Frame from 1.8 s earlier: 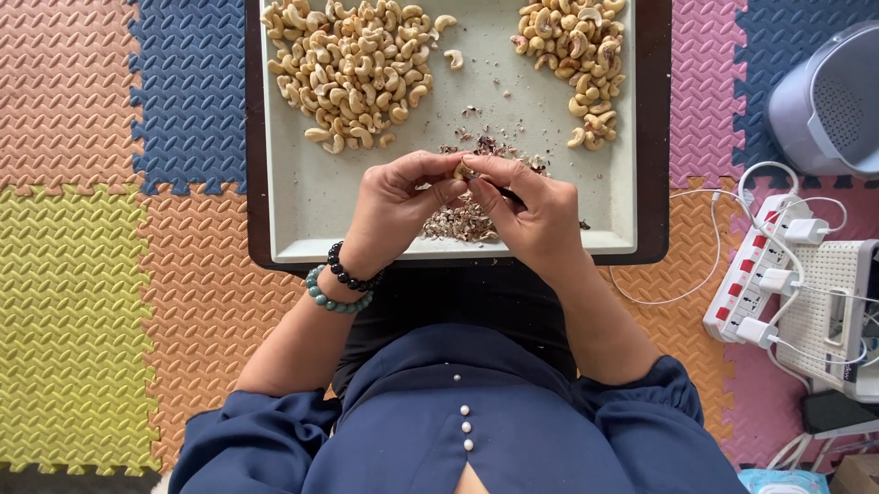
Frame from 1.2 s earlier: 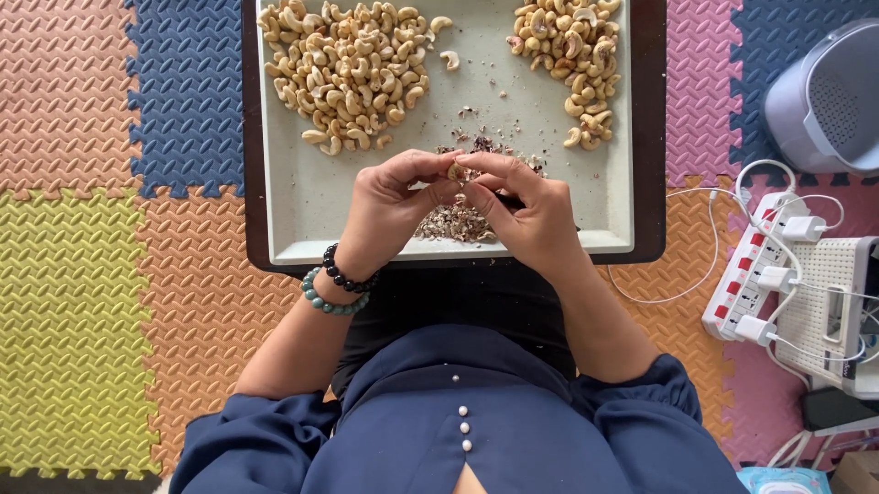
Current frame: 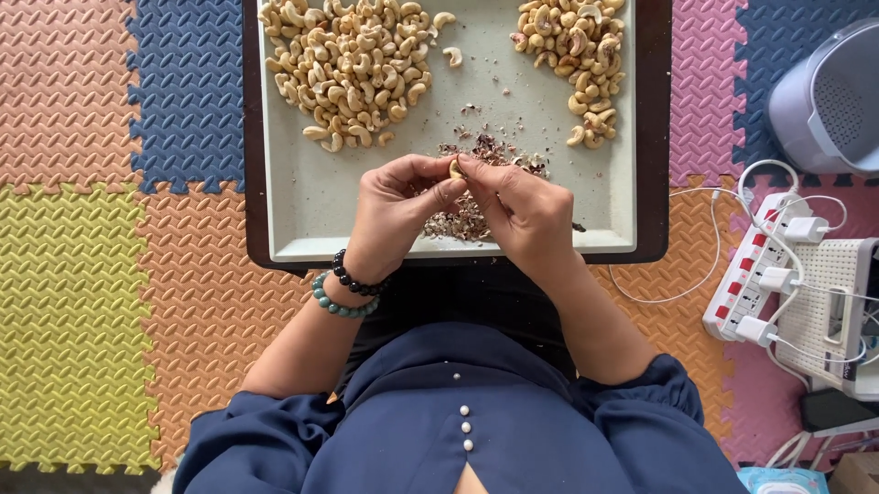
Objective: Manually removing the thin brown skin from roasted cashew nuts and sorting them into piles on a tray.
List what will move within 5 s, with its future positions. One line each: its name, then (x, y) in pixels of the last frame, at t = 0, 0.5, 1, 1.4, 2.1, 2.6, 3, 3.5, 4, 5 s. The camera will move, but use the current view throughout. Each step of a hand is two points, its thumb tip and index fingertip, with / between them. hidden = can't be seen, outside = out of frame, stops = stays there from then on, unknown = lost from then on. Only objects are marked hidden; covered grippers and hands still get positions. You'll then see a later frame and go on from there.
small dark-handled peeling knife: (508, 193) (512, 199) (510, 198) (513, 195) (511, 201) (512, 196) (527, 195) (526, 195) (563, 196) (552, 187)
cashew nut: (519, 41) (519, 41) (519, 41) (519, 41) (519, 41) (519, 41) (519, 41) (519, 41) (519, 41) (496, 146)
left hand: (459, 183)/(454, 166) (453, 174)/(456, 154) (448, 173)/(453, 160) (451, 171)/(454, 146) (447, 174)/(457, 157) (448, 167)/(457, 159) (450, 166)/(460, 146) (451, 170)/(463, 173) (416, 95)/(408, 73) (484, 153)/(490, 124)
right hand: (468, 179)/(456, 160) (475, 177)/(465, 153) (463, 183)/(461, 158) (472, 176)/(461, 162) (470, 185)/(467, 167) (474, 176)/(461, 162) (495, 174)/(485, 147) (479, 174)/(472, 159) (535, 182)/(532, 162) (513, 161)/(510, 139)

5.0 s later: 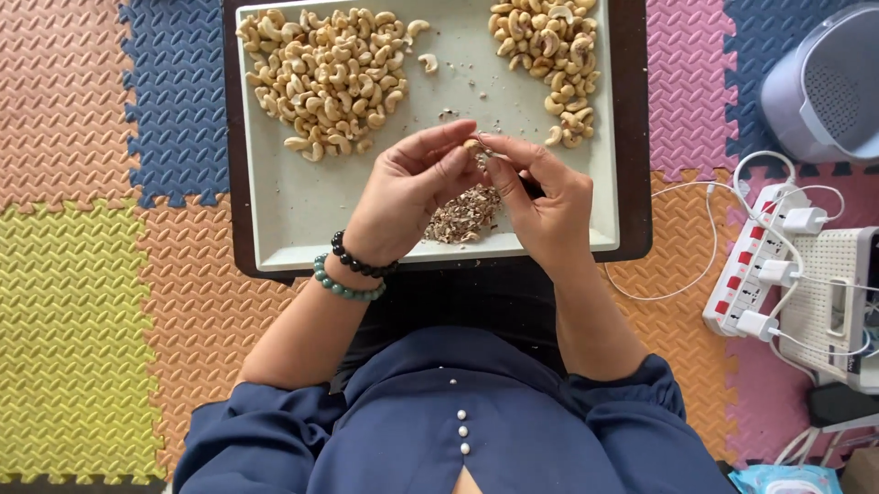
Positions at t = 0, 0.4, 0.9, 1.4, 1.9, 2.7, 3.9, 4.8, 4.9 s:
small dark-handled peeling knife: (529, 184) (508, 189) (509, 194) (509, 197) (505, 196) (503, 198) (501, 207) stops
cashew nut: (471, 145) (446, 155) (445, 159) (449, 166) (447, 163) (442, 165) stops
left hand: (463, 153)/(468, 124) (438, 160)/(449, 137) (435, 165)/(447, 149) (443, 169)/(452, 156) (441, 164)/(453, 152) (437, 159)/(446, 154) (453, 186)/(439, 152) (451, 189)/(440, 161) (450, 189)/(442, 163)
right hand: (490, 159)/(485, 137) (473, 170)/(463, 149) (468, 173)/(453, 161) (466, 169)/(452, 162) (469, 175)/(459, 158) (464, 179)/(454, 168) stops

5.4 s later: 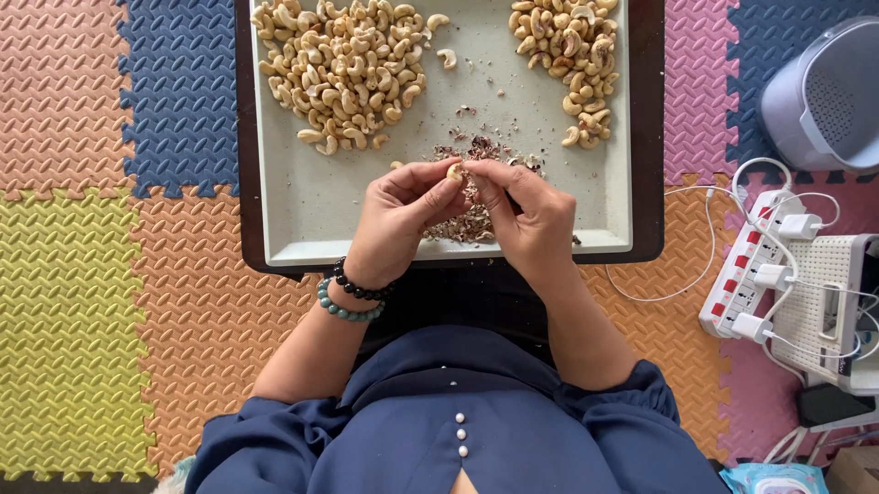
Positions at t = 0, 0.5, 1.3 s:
right hand: (479, 174)/(470, 164) (472, 190)/(462, 166) (473, 195)/(468, 168)

